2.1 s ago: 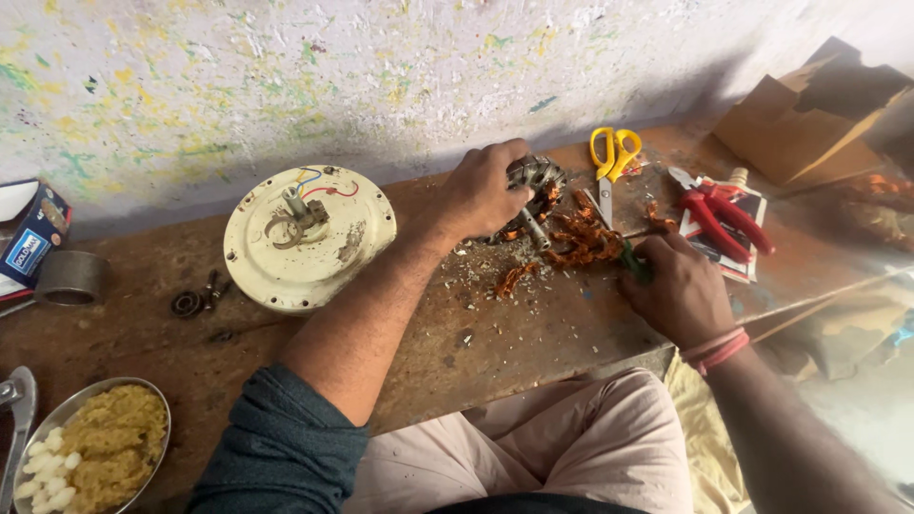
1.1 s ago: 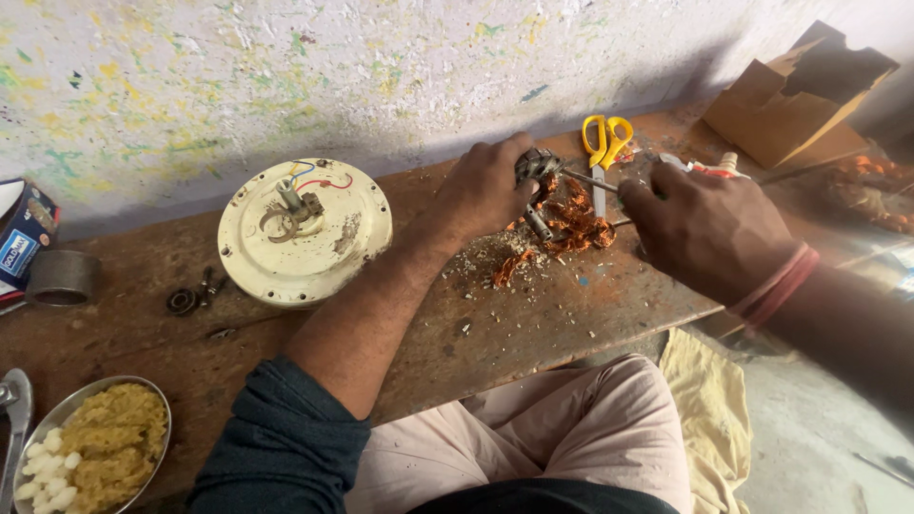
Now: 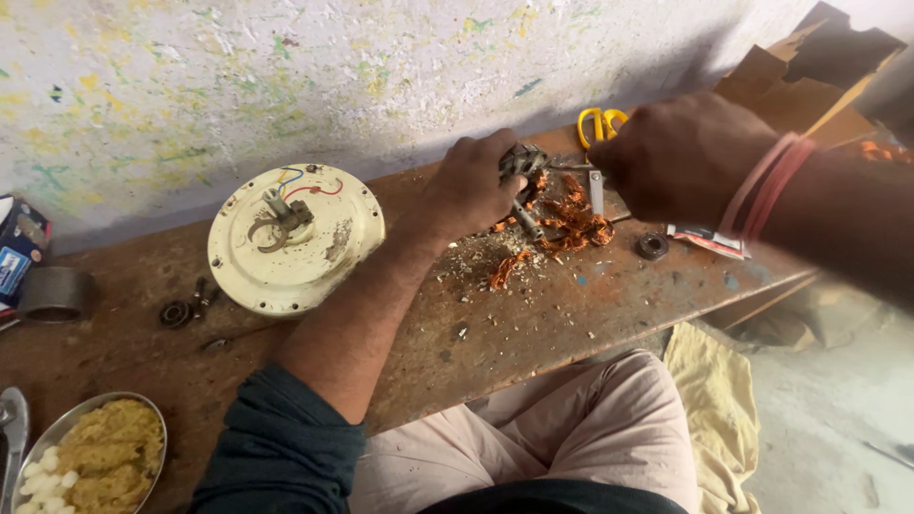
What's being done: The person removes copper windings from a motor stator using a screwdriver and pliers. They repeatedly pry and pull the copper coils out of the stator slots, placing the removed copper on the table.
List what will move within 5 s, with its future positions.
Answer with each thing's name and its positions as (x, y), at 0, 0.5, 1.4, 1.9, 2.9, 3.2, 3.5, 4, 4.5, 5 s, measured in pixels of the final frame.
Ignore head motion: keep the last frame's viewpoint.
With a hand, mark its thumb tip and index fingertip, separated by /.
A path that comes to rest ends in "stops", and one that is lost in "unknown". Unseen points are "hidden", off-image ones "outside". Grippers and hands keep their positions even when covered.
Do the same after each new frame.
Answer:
green-handled screwdriver: (588, 168) (587, 174) (594, 183) (608, 177) (596, 176) (621, 178) (613, 172) (633, 178) (585, 166) (632, 192)
right hand: (623, 173)/(625, 177) (621, 208)/(627, 187) (611, 206)/(600, 176) (623, 216)/(623, 184) (628, 221)/(597, 175) (617, 191)/(603, 173) (631, 205)/(611, 174) (630, 184)/(604, 176) (620, 183)/(617, 172) (628, 198)/(604, 186)

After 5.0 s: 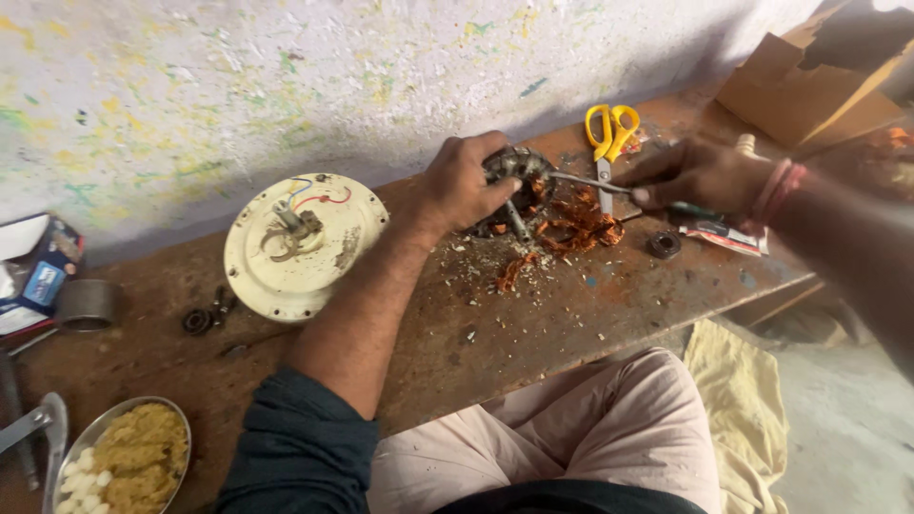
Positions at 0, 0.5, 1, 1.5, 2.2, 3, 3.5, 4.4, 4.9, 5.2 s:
round metal motor stator with copper windings: (511, 191) (507, 194) (505, 191) (509, 190) (508, 192) (515, 196) (504, 193) (486, 192) (504, 195) (507, 198)
green-handled screwdriver: (634, 193) (570, 162) (617, 195) (583, 166) (624, 200) (634, 187) (646, 214) (641, 218) (632, 213) (626, 228)
left hand: (514, 181)/(507, 172) (510, 184)/(503, 175) (510, 181)/(501, 176) (513, 183)/(504, 169) (511, 181)/(505, 167) (521, 185)/(512, 178) (512, 182)/(506, 165) (477, 154)/(474, 164) (514, 186)/(514, 171) (520, 196)/(533, 169)
right hand: (630, 200)/(605, 187) (607, 176)/(627, 166) (612, 195)/(595, 194) (612, 190)/(633, 180) (610, 212)/(597, 198) (621, 196)/(608, 194) (645, 234)/(638, 199) (638, 238)/(639, 200) (641, 238)/(634, 209) (631, 236)/(631, 214)

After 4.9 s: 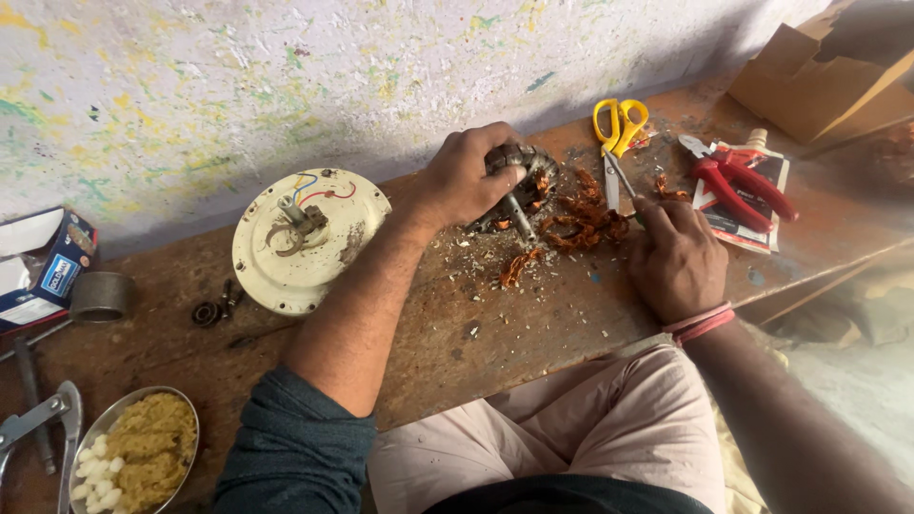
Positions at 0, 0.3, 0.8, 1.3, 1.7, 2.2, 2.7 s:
round metal motor stator with copper windings: (508, 187) (512, 190) (514, 192) (516, 193) (516, 189) (489, 176) (488, 190)
green-handled screwdriver: (636, 204) (629, 220) (641, 252) (641, 252) (641, 252) (638, 224) (640, 226)
left hand: (518, 178)/(519, 162) (525, 188)/(538, 161) (525, 186)/(543, 157) (533, 186)/(539, 163) (534, 183)/(538, 164) (482, 144)/(478, 136) (474, 141)/(475, 140)
right hand: (647, 231)/(641, 202) (638, 230)/(638, 207) (554, 195)/(559, 192) (540, 187)/(551, 191) (541, 194)/(562, 197) (595, 254)/(608, 226) (596, 256)/(607, 233)

